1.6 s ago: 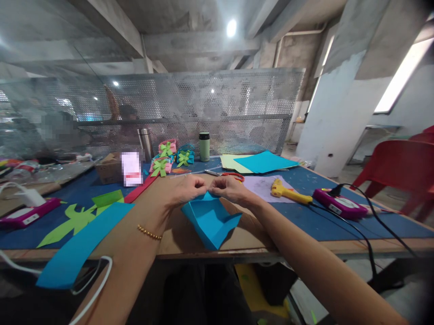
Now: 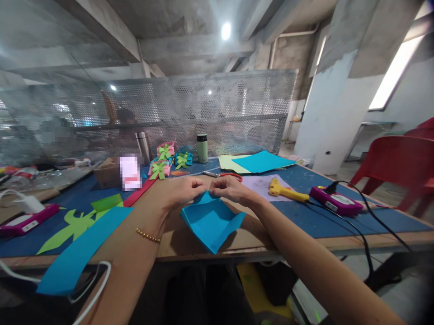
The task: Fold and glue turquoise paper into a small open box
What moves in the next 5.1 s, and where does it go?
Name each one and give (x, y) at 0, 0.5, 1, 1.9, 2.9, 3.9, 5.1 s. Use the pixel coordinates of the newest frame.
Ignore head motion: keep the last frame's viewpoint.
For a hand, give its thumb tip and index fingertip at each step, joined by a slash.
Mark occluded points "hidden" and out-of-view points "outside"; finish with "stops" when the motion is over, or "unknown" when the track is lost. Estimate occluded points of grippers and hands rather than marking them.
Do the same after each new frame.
turquoise folded paper box: (211, 221) (211, 219) (206, 181) (214, 185) (209, 209) (207, 211) (204, 211)
left hand: (208, 190)/(200, 197) (209, 187)/(200, 193) (193, 164)/(191, 170) (199, 174)/(198, 167) (202, 184)/(204, 185) stops
right hand: (210, 194)/(216, 197) (208, 188)/(215, 194) (220, 175)/(216, 173) (222, 171)/(226, 177) (209, 183)/(214, 186) (208, 183)/(206, 183) (211, 184)/(202, 182)

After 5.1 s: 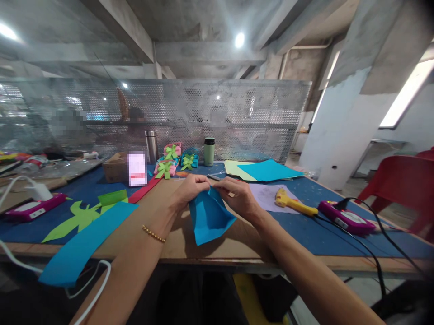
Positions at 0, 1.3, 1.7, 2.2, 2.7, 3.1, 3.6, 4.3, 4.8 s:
right hand: (219, 189)/(210, 186) (218, 185)/(218, 192) (214, 190)/(220, 199) stops

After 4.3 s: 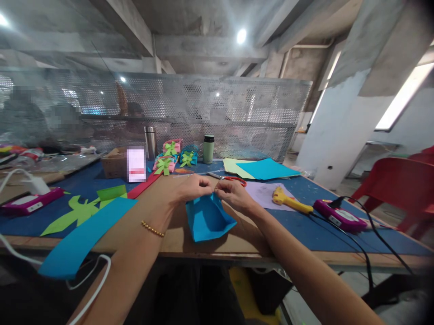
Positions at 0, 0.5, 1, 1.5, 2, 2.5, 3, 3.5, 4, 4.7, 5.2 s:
turquoise folded paper box: (209, 218) (206, 217) (206, 216) (206, 205) (213, 194) (216, 195) (217, 197) (218, 198) (217, 195) (216, 197) (219, 212)
left hand: (213, 191)/(208, 195) (212, 192)/(209, 195) (212, 190)/(209, 193) (199, 159)/(206, 176) (210, 176)/(203, 180) (211, 178)/(204, 181) (211, 178)/(203, 182) (213, 180)/(205, 184) (211, 178)/(204, 182) (212, 184)/(204, 186) (219, 194)/(213, 194)
right hand: (216, 192)/(222, 197) (214, 191)/(219, 197) (211, 191)/(219, 198) (218, 184)/(222, 191) (227, 176)/(232, 185) (227, 179)/(230, 185) (227, 178)/(231, 185) (227, 180)/(234, 186) (228, 177)/(232, 185) (226, 177)/(232, 190) (217, 188)/(226, 194)

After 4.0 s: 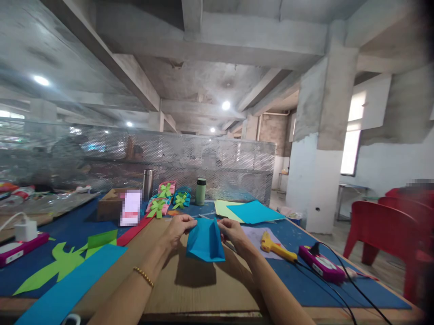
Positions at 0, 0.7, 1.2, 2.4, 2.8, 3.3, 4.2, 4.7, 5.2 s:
turquoise folded paper box: (205, 240) (204, 242) (207, 259) (209, 250) (210, 253) (208, 254) (207, 257) (202, 257) (203, 255)
left hand: (200, 222)/(194, 225) (201, 228)/(193, 230) (207, 239)/(202, 239) (208, 232)/(203, 231) (207, 229)/(201, 234) (207, 231)/(200, 236) (208, 234)/(207, 233) (206, 233)/(205, 232) (205, 232)/(207, 229)
right hand: (215, 222)/(219, 230) (213, 222)/(219, 234) (205, 232)/(213, 238) (209, 224)/(206, 223) (209, 226)/(208, 227) (207, 227)/(205, 228) (207, 228)/(207, 228) (209, 231)/(206, 230) (210, 229)/(208, 231)

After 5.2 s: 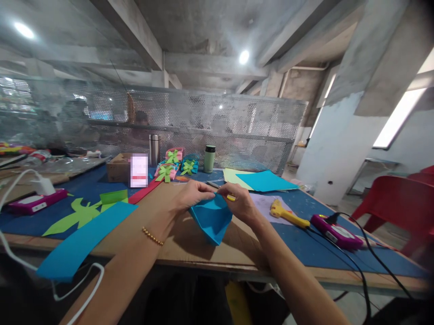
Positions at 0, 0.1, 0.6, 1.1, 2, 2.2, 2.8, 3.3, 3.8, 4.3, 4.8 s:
right hand: (221, 195)/(219, 196) (222, 194)/(219, 195) (222, 195)/(220, 198) (217, 200)/(220, 202) (219, 190)/(227, 202) (221, 190)/(222, 198) (223, 193)/(222, 198) (222, 194)/(221, 200) (222, 198)/(221, 202) (224, 195)/(221, 199) (224, 184)/(222, 187)

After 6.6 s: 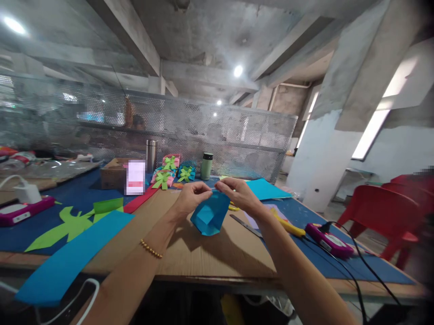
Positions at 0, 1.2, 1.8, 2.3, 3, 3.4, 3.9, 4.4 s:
turquoise folded paper box: (211, 213) (213, 219) (211, 203) (211, 206) (211, 211) (212, 210) (211, 210) (205, 203)
left hand: (214, 193)/(211, 195) (213, 193)/(209, 197) (202, 182)/(197, 186) (206, 188)/(202, 189) (209, 191)/(206, 194) (209, 192)/(206, 192) (209, 196)/(205, 192) unknown
right hand: (218, 185)/(219, 194) (215, 195)/(215, 201) (226, 185)/(221, 192) (221, 190)/(224, 198) (217, 193)/(223, 202) (217, 192)/(222, 201) (217, 194)/(222, 203) (219, 191)/(221, 198)

